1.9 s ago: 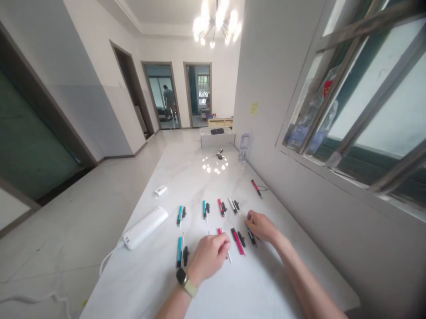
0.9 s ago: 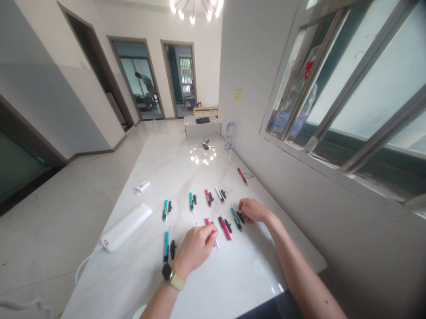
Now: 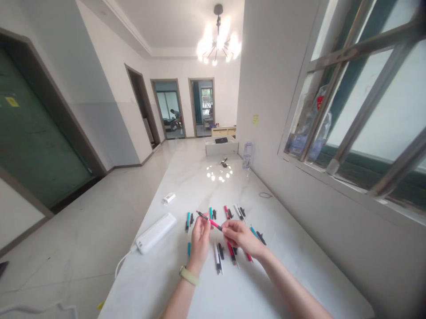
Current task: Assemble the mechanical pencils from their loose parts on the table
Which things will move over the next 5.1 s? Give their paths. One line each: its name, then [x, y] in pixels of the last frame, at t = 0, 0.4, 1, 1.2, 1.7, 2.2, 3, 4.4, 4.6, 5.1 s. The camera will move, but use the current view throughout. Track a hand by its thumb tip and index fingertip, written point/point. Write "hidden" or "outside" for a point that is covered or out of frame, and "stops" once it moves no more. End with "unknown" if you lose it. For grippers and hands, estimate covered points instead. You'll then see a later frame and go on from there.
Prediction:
black pencil grip section: [220, 228] [220, 242] hidden hidden hidden [223, 240] hidden hidden hidden [215, 233]
left hand: [210, 220]/[209, 216] [211, 223]/[214, 216] [208, 221]/[200, 207] [207, 221]/[201, 209] [209, 220]/[199, 209] [209, 218]/[213, 213] [209, 218]/[212, 219] [211, 217]/[212, 220] [209, 217]/[210, 218] [207, 216]/[207, 216]
right hand: [222, 228]/[223, 233] [219, 232]/[224, 250] [218, 235]/[218, 248] [215, 236]/[217, 252] [214, 236]/[218, 249] [224, 234]/[227, 244] [214, 234]/[221, 250] [216, 233]/[222, 248] [215, 231]/[218, 246] [215, 236]/[218, 245]

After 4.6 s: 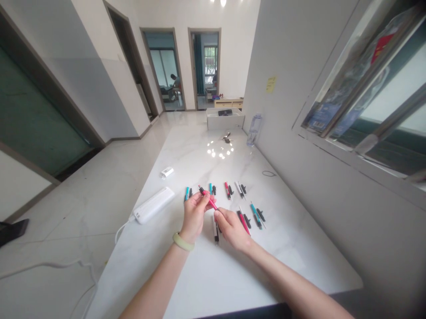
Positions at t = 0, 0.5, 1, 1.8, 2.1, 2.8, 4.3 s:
red pencil barrel: [209, 199] [208, 200] [209, 200] [209, 200] [209, 200] [209, 200] [195, 191]
black pencil grip section: hidden [216, 210] [218, 215] [219, 217] [220, 218] [220, 217] [225, 225]
left hand: [210, 194]/[211, 196] [208, 194]/[208, 193] [210, 194]/[202, 187] [209, 194]/[201, 188] [209, 194]/[201, 188] [208, 194]/[201, 190] [199, 195]/[197, 185]
right hand: [216, 209]/[219, 223] [216, 214]/[218, 222] [218, 210]/[212, 219] [217, 210]/[215, 220] [218, 209]/[214, 219] [219, 208]/[212, 216] [218, 216]/[216, 221]

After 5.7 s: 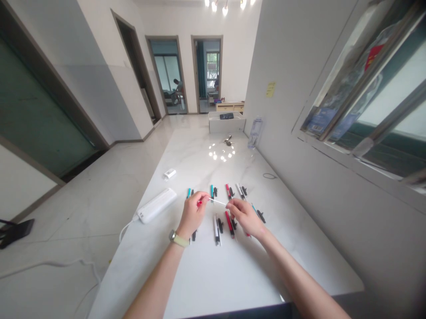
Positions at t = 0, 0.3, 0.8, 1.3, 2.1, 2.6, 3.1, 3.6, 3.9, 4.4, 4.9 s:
red pencil barrel: [200, 203] [202, 204] [204, 207] [213, 211] [219, 218] [219, 216] [219, 216] [231, 201] [258, 189] stops
black pencil grip section: hidden hidden [235, 196] hidden hidden [223, 224] [223, 226] hidden hidden hidden hidden
left hand: [208, 197]/[211, 199] [210, 198]/[213, 202] [210, 200]/[215, 204] [224, 207]/[224, 212] [222, 204]/[226, 206] [219, 203]/[221, 206] [219, 203]/[222, 205] [215, 201]/[220, 197] [212, 201]/[217, 197] [208, 200]/[212, 196] [208, 200]/[212, 197]
right hand: [229, 204]/[229, 213] [231, 201]/[233, 210] [237, 195]/[235, 201] [230, 200]/[231, 208] [222, 209]/[224, 220] [222, 213]/[224, 223] [221, 213]/[223, 221] [234, 200]/[236, 207] [260, 189]/[260, 195] [257, 188]/[256, 193] [261, 189]/[260, 194]

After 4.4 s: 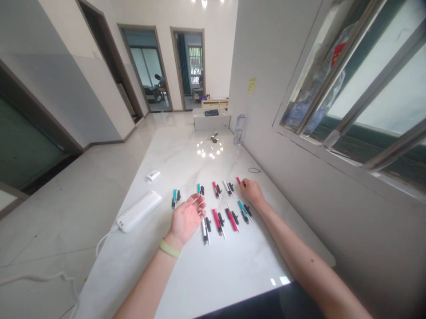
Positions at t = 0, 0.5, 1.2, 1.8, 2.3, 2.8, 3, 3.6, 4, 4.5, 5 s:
black pencil grip section: hidden hidden hidden [250, 183] [249, 182] [246, 183] [246, 183] [221, 195] [212, 202] [213, 205] [212, 208]
left hand: [193, 200]/[198, 195] [194, 200]/[198, 196] [194, 200]/[198, 196] [194, 200]/[198, 196] [195, 201]/[198, 197] [195, 200]/[200, 197] [196, 201]/[200, 197] [211, 206]/[209, 197] [208, 204]/[208, 202] [208, 209]/[211, 208] [206, 206]/[208, 218]
right hand: [243, 183]/[243, 188] [247, 183]/[246, 188] [251, 183]/[245, 183] [253, 186]/[248, 184] [252, 183]/[248, 181] [248, 184]/[244, 182] [248, 184]/[244, 182] [224, 191]/[223, 193] [218, 199]/[218, 214] [217, 198]/[222, 216] [217, 201]/[223, 215]

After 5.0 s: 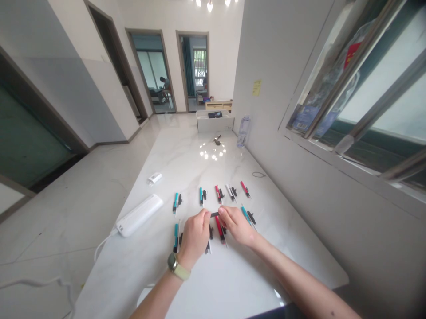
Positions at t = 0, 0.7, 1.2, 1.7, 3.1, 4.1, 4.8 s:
left hand: [208, 213]/[210, 225] [212, 214]/[214, 213] [206, 211]/[206, 224] [206, 210]/[205, 228] [207, 213]/[205, 225] [209, 212]/[210, 213] [211, 214]/[213, 214]
right hand: [219, 208]/[225, 223] [223, 207]/[228, 221] [220, 210]/[218, 212] [219, 212]/[220, 214] [220, 218]/[221, 224] [221, 209]/[224, 217] [219, 213]/[221, 220]

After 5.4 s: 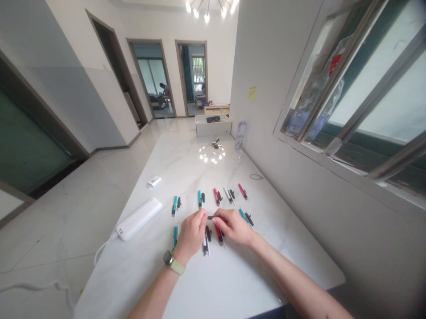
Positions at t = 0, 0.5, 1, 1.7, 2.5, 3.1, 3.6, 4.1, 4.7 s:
black pencil grip section: [210, 217] [214, 221] [252, 188] [247, 191] stops
left hand: [205, 215]/[206, 224] [210, 218]/[211, 225] [209, 217]/[210, 217] [212, 220]/[214, 219] stops
right hand: [213, 219]/[216, 225] [217, 226]/[219, 229] [252, 187]/[252, 191] [247, 189]/[250, 193] [257, 189]/[251, 190] [255, 186]/[254, 191] [254, 190]/[253, 189] [257, 197]/[251, 195] [258, 198]/[251, 197]

